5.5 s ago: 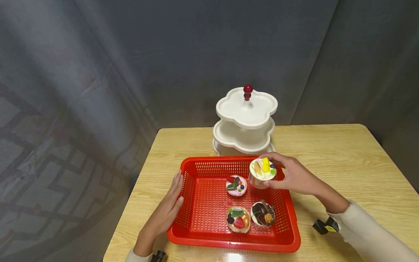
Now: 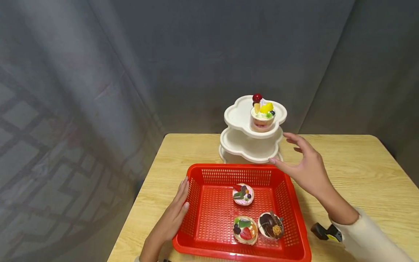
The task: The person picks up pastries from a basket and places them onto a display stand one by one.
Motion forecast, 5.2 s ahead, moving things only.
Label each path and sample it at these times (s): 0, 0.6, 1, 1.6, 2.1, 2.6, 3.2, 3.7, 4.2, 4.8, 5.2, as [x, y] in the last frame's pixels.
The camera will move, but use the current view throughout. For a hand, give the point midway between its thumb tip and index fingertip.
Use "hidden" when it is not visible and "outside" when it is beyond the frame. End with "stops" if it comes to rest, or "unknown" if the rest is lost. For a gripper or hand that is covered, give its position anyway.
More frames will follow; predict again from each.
chocolate-topped dessert cup: [270, 226] [270, 226] [270, 226] [270, 226] [270, 226] [270, 226] [271, 228] [268, 226] [269, 221] [270, 208] [274, 196]
right hand: [281, 148] [273, 186] [267, 211] [275, 231] [276, 228] [277, 228] [276, 232] [274, 226] [273, 222] [275, 208] [280, 196]

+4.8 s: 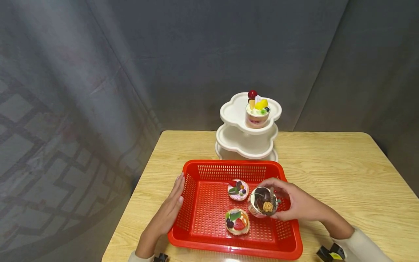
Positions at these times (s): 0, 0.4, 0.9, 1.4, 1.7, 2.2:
chocolate-topped dessert cup: [263, 202] [267, 191] [277, 172] [288, 156] [294, 146] [297, 130]
right hand: [269, 203] [273, 191] [284, 173] [296, 156] [302, 146] [307, 130]

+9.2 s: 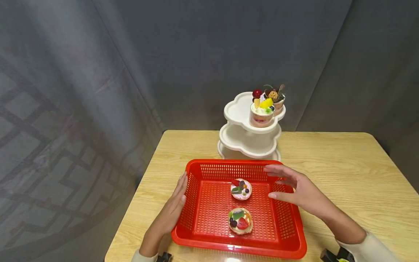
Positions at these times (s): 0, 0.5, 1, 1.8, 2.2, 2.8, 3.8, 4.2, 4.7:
fruit tart with strawberry and green leaf: [240, 221] [240, 221] [240, 221] [240, 226] [240, 225] [239, 226] [237, 218] [241, 205] [251, 186]
right hand: [271, 182] [251, 213] [247, 224] [245, 229] [242, 231] [240, 231] [238, 223] [240, 210] [251, 190]

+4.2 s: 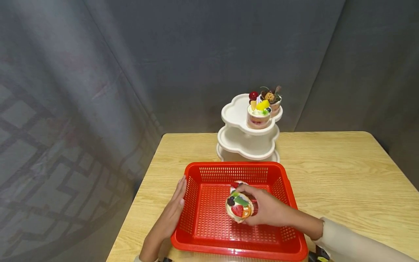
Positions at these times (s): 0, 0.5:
fruit tart with strawberry and green leaf: [240, 207] [250, 188]
right hand: [239, 212] [250, 192]

